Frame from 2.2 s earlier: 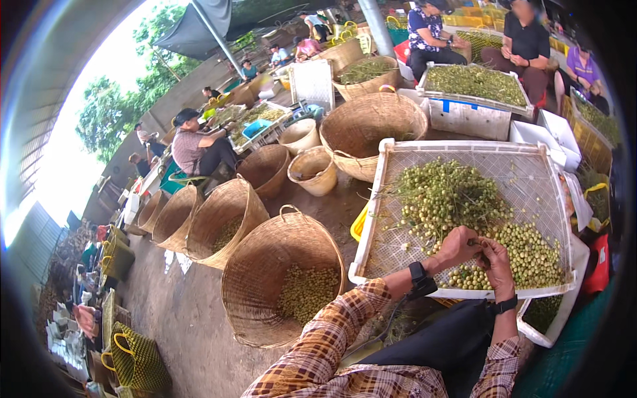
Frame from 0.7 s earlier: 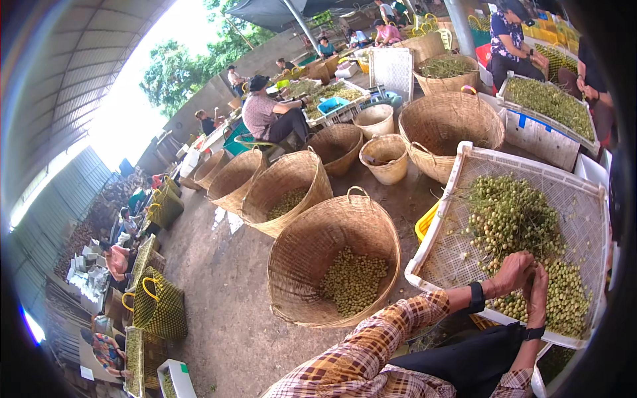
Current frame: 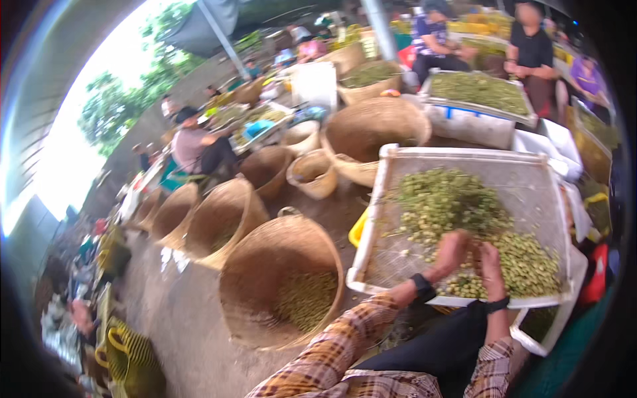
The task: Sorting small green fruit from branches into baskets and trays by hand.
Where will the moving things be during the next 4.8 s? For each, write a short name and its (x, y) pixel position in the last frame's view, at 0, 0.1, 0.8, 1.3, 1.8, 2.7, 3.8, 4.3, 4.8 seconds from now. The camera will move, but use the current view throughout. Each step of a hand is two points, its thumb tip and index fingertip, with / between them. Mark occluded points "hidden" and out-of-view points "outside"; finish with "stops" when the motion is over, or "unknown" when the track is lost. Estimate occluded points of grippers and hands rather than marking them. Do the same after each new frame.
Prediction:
thin fruit branch: (472, 249) (470, 245) (472, 253) (467, 243) (482, 256) (456, 251) (450, 273) (452, 286) (458, 299)
left hand: (472, 245)/(470, 245) (470, 241)/(466, 242) (470, 237)/(466, 237) (471, 235)/(468, 236) (475, 250)/(472, 251) (457, 235)/(459, 236) (472, 243)/(470, 246) (475, 263)/(471, 268) (475, 275)/(469, 280)
right hand: (482, 244)/(478, 250) (479, 242)/(475, 250) (478, 247)/(476, 257) (495, 242)/(483, 240) (492, 246)/(489, 251) (482, 251)/(476, 248) (481, 272)/(473, 276) (482, 281)/(473, 277) (505, 271)/(500, 270)

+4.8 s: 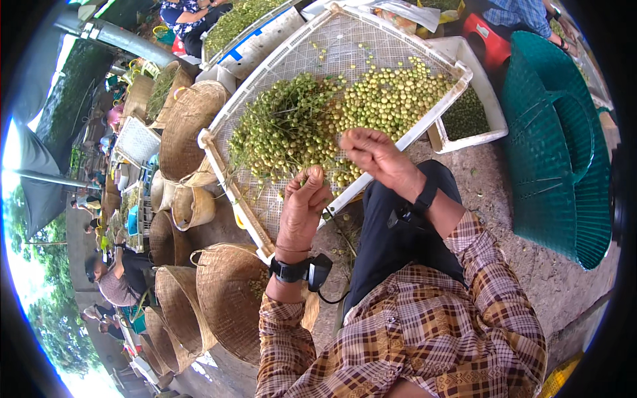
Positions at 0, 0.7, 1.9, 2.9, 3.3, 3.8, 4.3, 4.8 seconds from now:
thin fruit branch: (326, 207) (331, 204) (325, 209) (330, 201) (342, 195) (352, 199) (354, 205) (347, 198)
handful of small green fruit: hidden hidden hidden (346, 194) (416, 175) (475, 158) (479, 152) (474, 116)
left hand: (318, 173)/(317, 182) (319, 159)/(318, 172) (306, 160)/(309, 167) (311, 156)/(317, 163) (331, 156)/(335, 158) (351, 155)/(353, 160) (351, 164)/(355, 169) (340, 168)/(341, 177)
right hand: (352, 134)/(345, 139) (359, 168)/(347, 168) (357, 197)/(349, 199) (351, 184)/(340, 185) (347, 193)/(346, 199) (479, 145)/(468, 139) (488, 139)/(477, 134) (473, 115)/(473, 107)

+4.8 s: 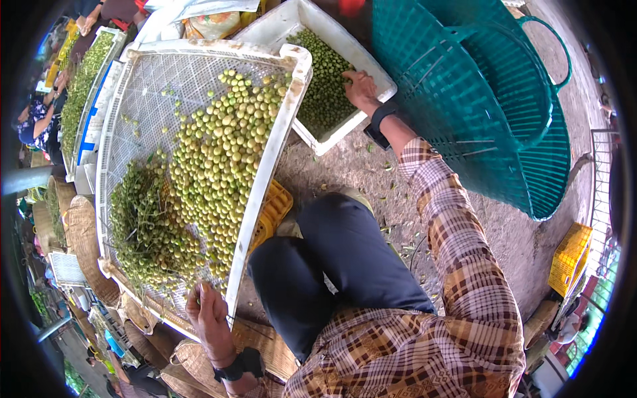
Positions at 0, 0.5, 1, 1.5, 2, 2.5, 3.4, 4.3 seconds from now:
thin fruit branch: (227, 314) (225, 309) (223, 303) (221, 297) (258, 282) (254, 289) (235, 303) (230, 324)
left hand: (203, 287)/(209, 296) (204, 287)/(207, 301) (207, 295)/(209, 302) (212, 300)/(216, 307) (249, 279)/(256, 278) (251, 291)/(250, 279) (244, 302)/(241, 298) (210, 309)/(214, 306)
right hand: (346, 83)/(344, 73) (326, 96)/(322, 94) (338, 95)/(340, 97) (340, 79)/(347, 92) (347, 69)/(349, 77) (280, 242)/(277, 245) (241, 286)/(241, 289) (223, 315)/(217, 310)

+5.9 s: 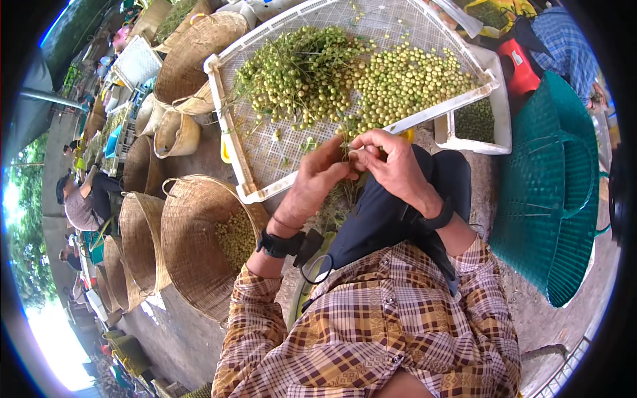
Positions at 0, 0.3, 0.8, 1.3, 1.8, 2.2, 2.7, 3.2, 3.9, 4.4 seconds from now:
thin fruit branch: (347, 164) (324, 178) (145, 150) hidden hidden hidden hidden hidden hidden hidden
thin fruit branch: hidden hidden hidden hidden (287, 63) (290, 50) (356, 74) (380, 37) (361, 56) (377, 36)
handful of small green fruit: hidden hidden hidden hidden hidden (446, 124) (462, 137) (495, 128) hidden hidden
left hand: (351, 166)/(343, 135) (315, 154)/(323, 136) (155, 149)/(147, 143) (214, 99)/(208, 93) (286, 54)/(272, 45) (267, 45)/(264, 43) (341, 60)/(342, 60) (352, 3)/(356, 1) (326, 25)/(332, 24) (328, 5)/(335, 5)
right hand: (355, 154)/(356, 152) (351, 158)/(348, 166) (358, 144)/(354, 151) (364, 129)/(360, 135) (420, 121)/(412, 128) (453, 115)/(443, 112) (465, 126)/(458, 122) (500, 123)/(492, 115) (487, 87)/(488, 78) (422, 25)/(400, 39)

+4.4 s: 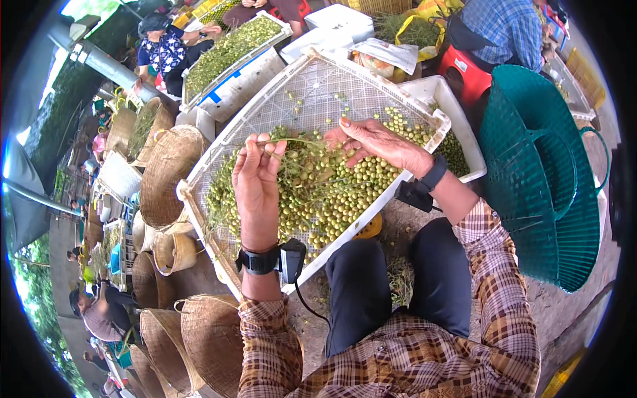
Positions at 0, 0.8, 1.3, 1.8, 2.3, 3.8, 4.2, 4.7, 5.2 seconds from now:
thin fruit branch: (307, 155) (324, 153) (324, 156) (326, 155) (335, 167) (361, 161) (354, 156) (338, 158) (339, 162)
handful of small green fruit: hidden hidden hidden hidden hidden (386, 171) (419, 162) (448, 154) hidden
left hand: (249, 145)/(256, 139) (265, 146)/(272, 139) (289, 138)/(294, 136) (303, 140)/(307, 140) (295, 142)/(304, 138) (373, 166)/(370, 163) (370, 170)/(372, 173) (357, 166)/(358, 169) (346, 153)/(361, 155)
right hand: (345, 122)/(333, 138) (359, 158)/(361, 165) (333, 170)/(338, 159) (334, 168)/(340, 163) (386, 189)/(382, 195) (396, 147)/(370, 169) (376, 175)/(369, 180) (447, 153)/(448, 143) (391, 200)/(383, 165)

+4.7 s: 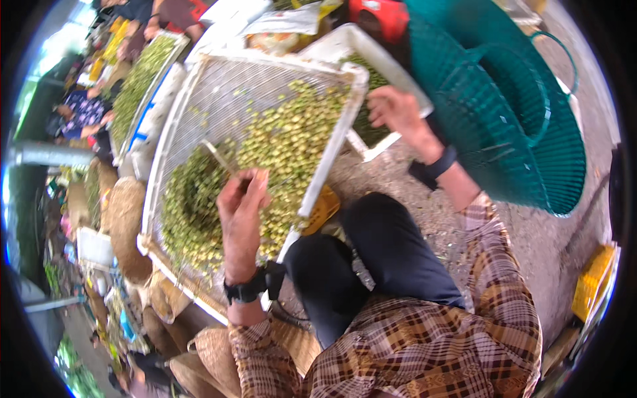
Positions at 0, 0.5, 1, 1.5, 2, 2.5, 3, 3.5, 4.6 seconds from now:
thin fruit branch: (237, 174) (238, 180) (204, 217) (208, 204) (220, 196) (222, 196) (212, 216) (208, 235) (215, 245)
left hand: (261, 174)/(264, 175) (239, 169)/(260, 160) (163, 213)/(175, 196) (199, 207)/(212, 195) (202, 193)/(215, 186) (199, 212)/(206, 207) (187, 241)/(191, 231) (185, 253)/(188, 244) (193, 263)/(196, 253)
right hand: (375, 107)/(372, 96) (315, 194)/(294, 157) (223, 235)/(232, 240) (219, 216)/(223, 216) (230, 197)/(225, 194) (230, 190)/(229, 187) (236, 218)/(226, 195) (222, 235)/(221, 230) (230, 239)/(227, 234)

